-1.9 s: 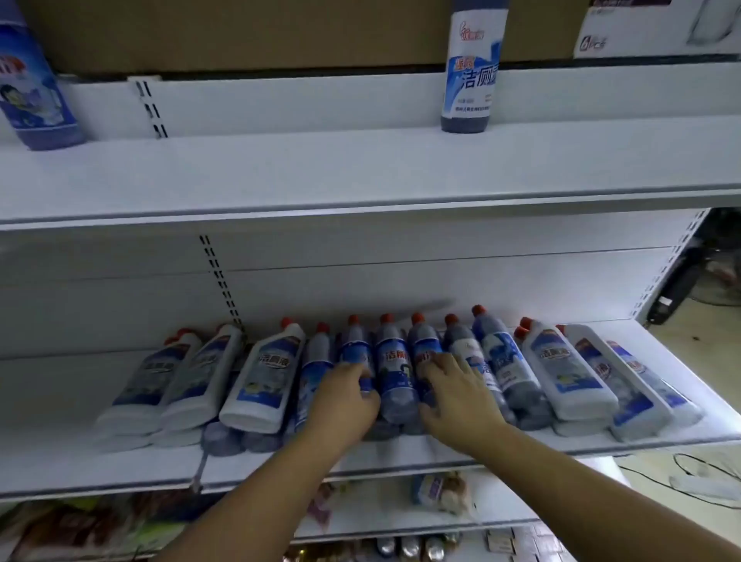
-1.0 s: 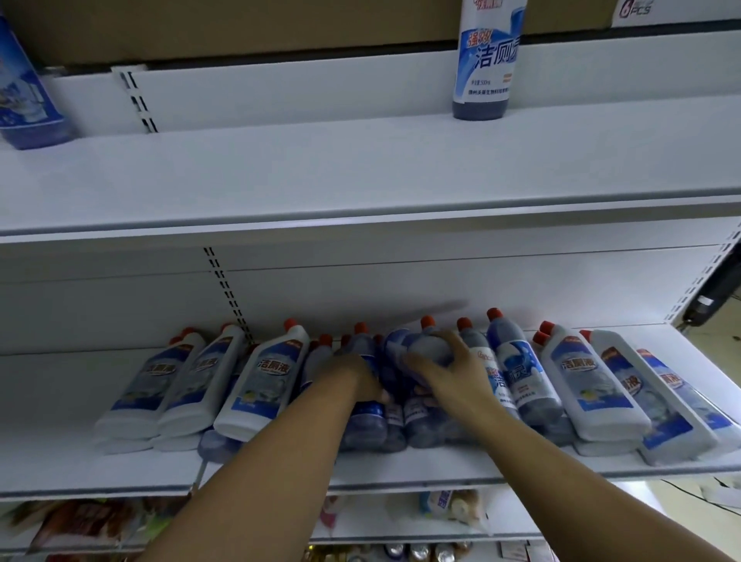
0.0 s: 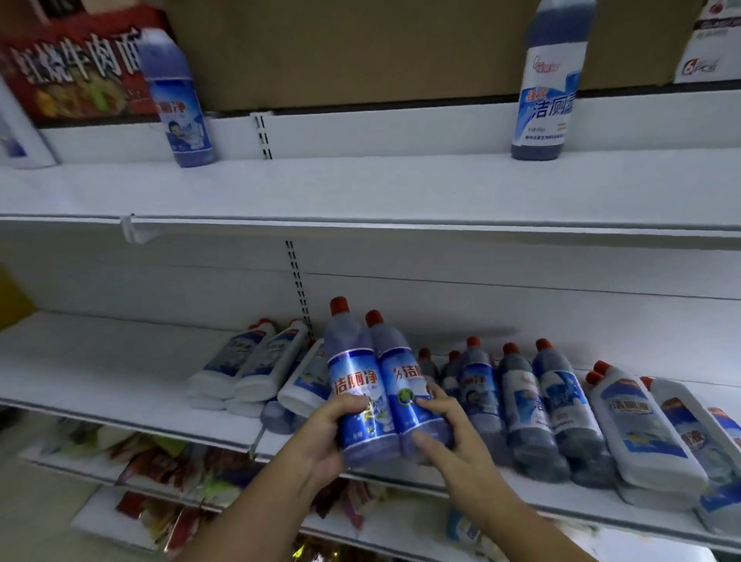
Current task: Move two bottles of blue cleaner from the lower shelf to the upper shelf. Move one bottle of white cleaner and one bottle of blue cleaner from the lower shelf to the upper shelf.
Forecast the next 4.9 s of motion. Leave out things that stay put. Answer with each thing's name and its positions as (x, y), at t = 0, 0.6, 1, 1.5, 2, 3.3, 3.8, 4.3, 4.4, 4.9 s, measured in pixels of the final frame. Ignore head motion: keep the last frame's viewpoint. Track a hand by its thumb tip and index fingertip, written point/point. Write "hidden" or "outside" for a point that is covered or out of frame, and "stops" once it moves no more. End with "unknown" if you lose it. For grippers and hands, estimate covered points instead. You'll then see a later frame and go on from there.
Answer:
blue cleaner bottle with cartoon label: (358, 388) (197, 459) outside outside outside (157, 104) (155, 114) stops
blue cleaner bottle with cartoon label: (405, 388) (277, 440) (70, 460) outside outside (230, 99) (230, 106) stops
left hand: (386, 410)/(385, 394) (225, 501)/(240, 438) outside outside outside/(11, 36) (166, 158)/(153, 118) (98, 95)/(104, 92) (136, 337)/(128, 340) (185, 362)/(181, 364) (325, 373)/(324, 372)
right hand: (408, 432)/(409, 407) (294, 513)/(280, 418) outside/(88, 419) outside (101, 62)/(119, 5) (215, 146)/(207, 108) (163, 52)/(222, 91) (302, 288)/(301, 304) (293, 333)/(303, 345) (336, 393)/(372, 399)

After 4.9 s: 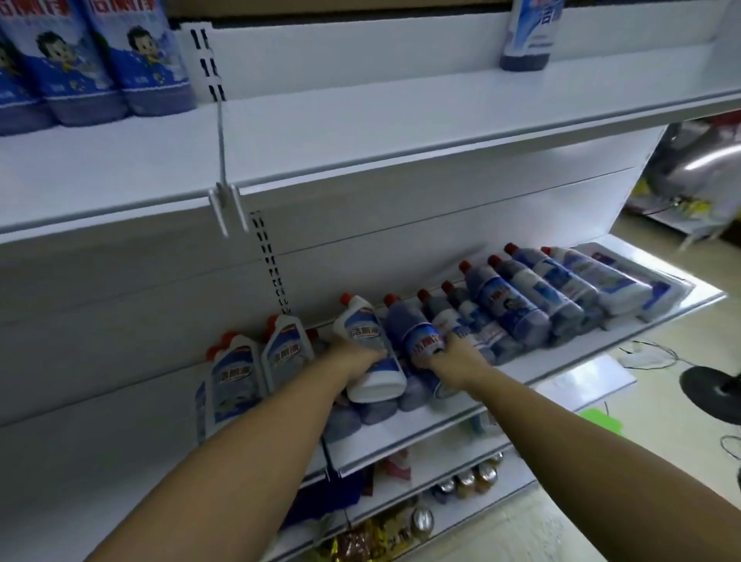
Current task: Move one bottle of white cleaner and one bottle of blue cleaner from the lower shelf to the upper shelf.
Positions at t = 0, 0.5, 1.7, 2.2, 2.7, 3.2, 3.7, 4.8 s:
white angled-neck cleaner bottle: (368, 350) (405, 362) hidden hidden hidden hidden hidden outside
blue cleaner bottle with cartoon label: (415, 334) (504, 365) outside outside (29, 20) stops
left hand: (390, 344)/(372, 348) (413, 408)/(404, 374) unknown
right hand: (408, 358)/(430, 349) (503, 392)/(497, 365) unknown

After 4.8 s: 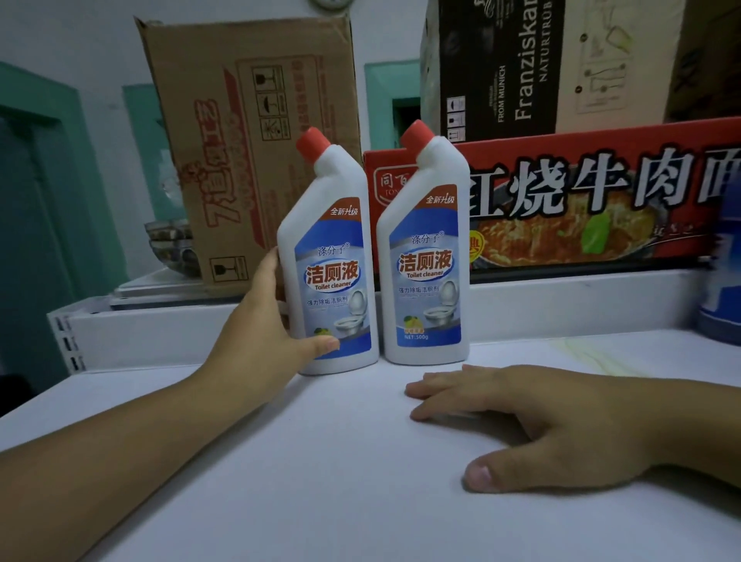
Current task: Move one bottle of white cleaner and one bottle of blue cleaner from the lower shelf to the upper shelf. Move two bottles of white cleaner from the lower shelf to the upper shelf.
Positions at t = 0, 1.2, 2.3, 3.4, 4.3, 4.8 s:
white angled-neck cleaner bottle: (329, 261) (347, 277) stops
left hand: (343, 335)/(299, 248) outside outside outside unknown
right hand: (464, 475)/(400, 407) outside outside outside unknown

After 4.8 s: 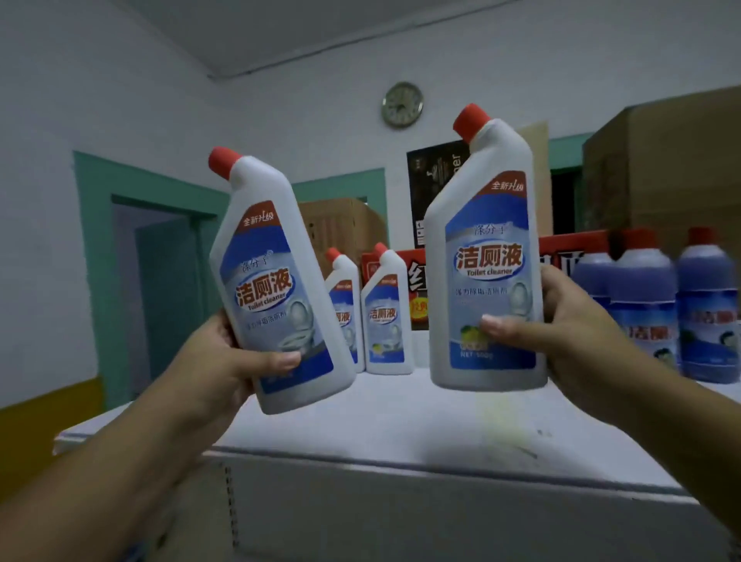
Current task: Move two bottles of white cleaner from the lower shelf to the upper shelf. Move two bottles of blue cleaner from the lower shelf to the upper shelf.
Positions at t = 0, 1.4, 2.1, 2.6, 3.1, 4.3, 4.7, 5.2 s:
white angled-neck cleaner bottle: (278, 287) (442, 306) (434, 307) (433, 307) (433, 327) stops
white angled-neck cleaner bottle: (485, 257) (498, 302) (490, 306) (488, 322) stops
left hand: (309, 369)/(293, 303) (461, 377)/(469, 330) (433, 368)/(451, 337) (448, 356)/(440, 342) outside outside outside outside
right hand: (486, 328)/(486, 269) (488, 339)/(499, 307) (483, 344)/(499, 311) (492, 340)/(513, 330) outside unknown

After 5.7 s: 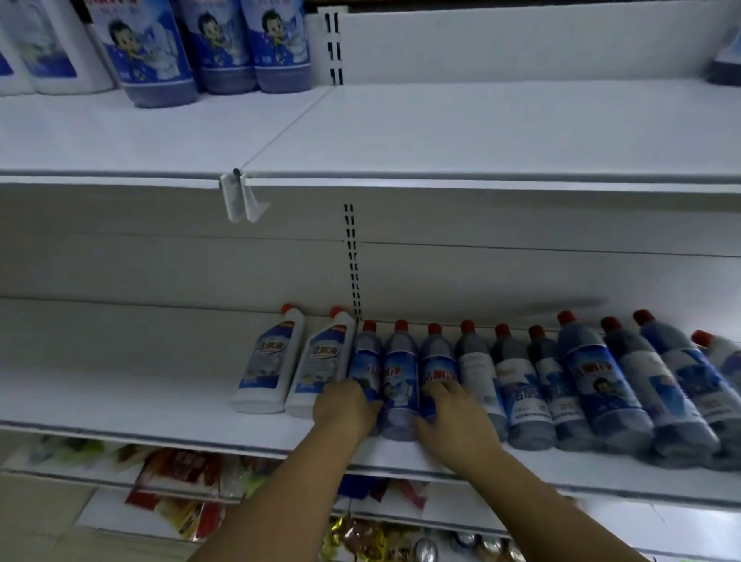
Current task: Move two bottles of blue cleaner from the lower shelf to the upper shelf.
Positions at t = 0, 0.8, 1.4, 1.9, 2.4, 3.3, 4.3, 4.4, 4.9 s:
blue cleaner bottle with cartoon label: (366, 371) (332, 373) (280, 411) (104, 524) outside outside outside outside (210, 23)
blue cleaner bottle with cartoon label: (399, 382) (392, 372) (375, 405) (244, 484) hidden outside outside outside (272, 14)
left hand: (383, 401)/(354, 400) (318, 409)/(333, 388) (269, 492)/(297, 414) outside/(132, 516) unknown
right hand: (411, 408)/(422, 384) (367, 391)/(403, 386) (355, 458)/(368, 419) outside/(245, 477) unknown

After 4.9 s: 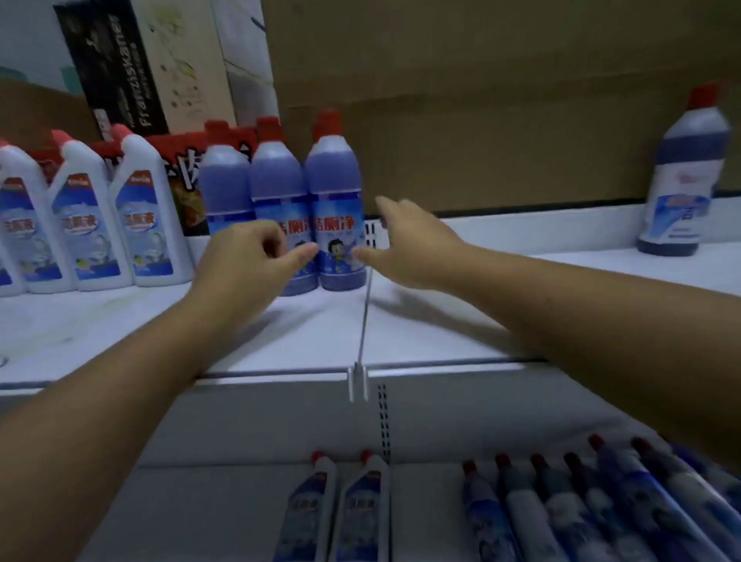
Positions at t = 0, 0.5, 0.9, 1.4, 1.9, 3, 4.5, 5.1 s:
blue cleaner bottle with cartoon label: (489, 516) (489, 516) (493, 539) (443, 547) outside (112, 295) (208, 238) (208, 238)
dark blue cleaner bottle with white label: (529, 512) (529, 512) (529, 512) (498, 525) outside (399, 256) (596, 175) outside
left hand: (319, 241)/(286, 261) (494, 529)/(470, 537) outside outside/(451, 550) outside (235, 467)/(131, 285) (563, 217)/(538, 205) outside
right hand: (349, 247)/(370, 212) (614, 500)/(621, 517) (562, 552)/(565, 537) (490, 561)/(507, 521) outside (412, 429)/(369, 265) (585, 197)/(614, 149) outside

